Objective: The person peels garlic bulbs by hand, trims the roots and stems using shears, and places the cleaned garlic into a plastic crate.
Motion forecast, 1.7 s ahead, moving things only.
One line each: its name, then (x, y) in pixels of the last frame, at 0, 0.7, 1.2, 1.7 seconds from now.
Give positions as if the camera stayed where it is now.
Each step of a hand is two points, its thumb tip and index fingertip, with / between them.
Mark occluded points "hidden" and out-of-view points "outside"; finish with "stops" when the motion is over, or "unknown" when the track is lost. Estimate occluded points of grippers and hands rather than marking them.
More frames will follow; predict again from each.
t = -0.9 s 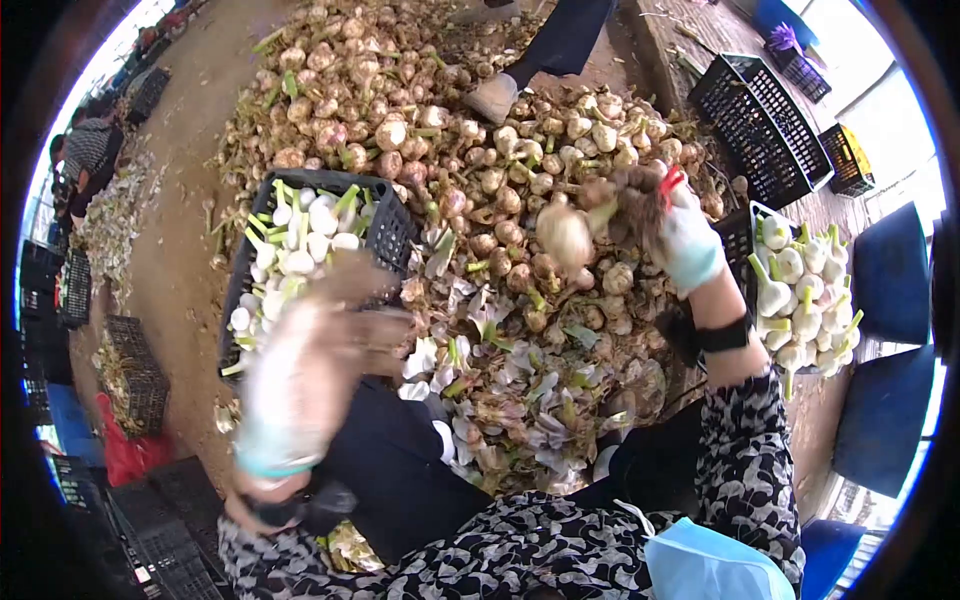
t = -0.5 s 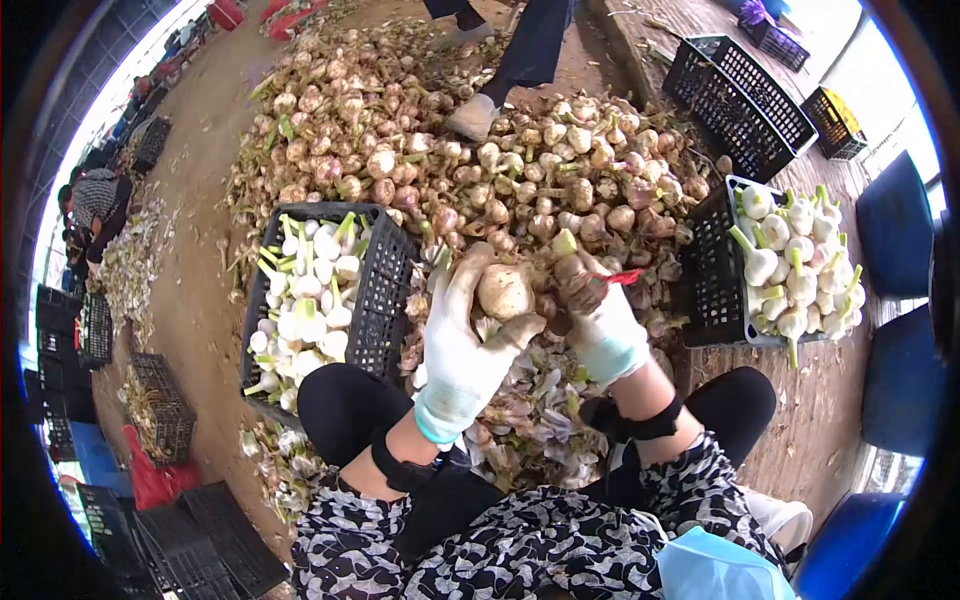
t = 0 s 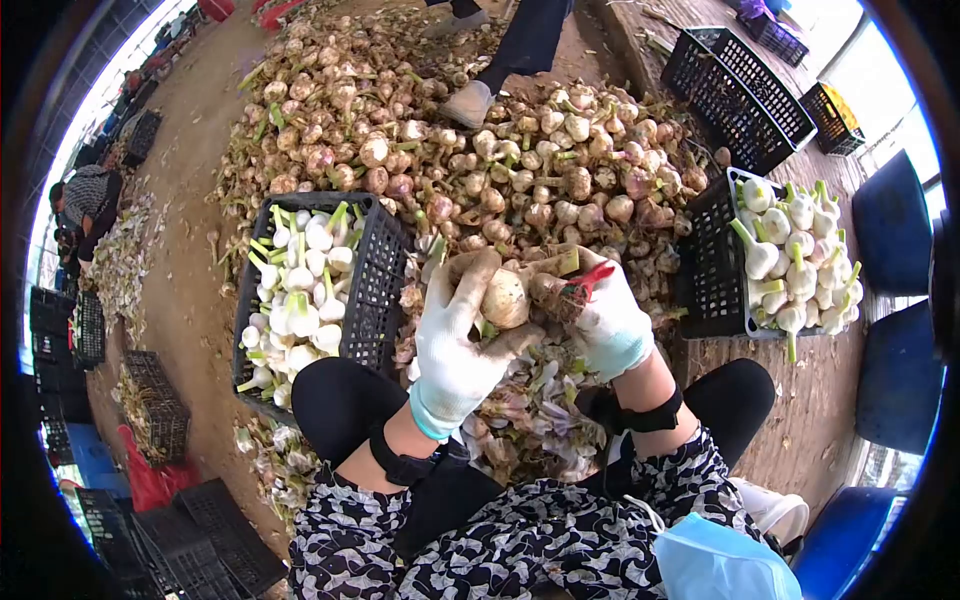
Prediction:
red-handled shears: (588, 282) (601, 303) (648, 245) (578, 285)
left hand: (543, 333)/(491, 251) (493, 294)/(509, 254) (517, 331)/(511, 265) (513, 343)/(512, 274)
right hand: (548, 291)/(534, 264) (566, 309)/(552, 272) (617, 247)/(607, 229) (533, 293)/(526, 281)

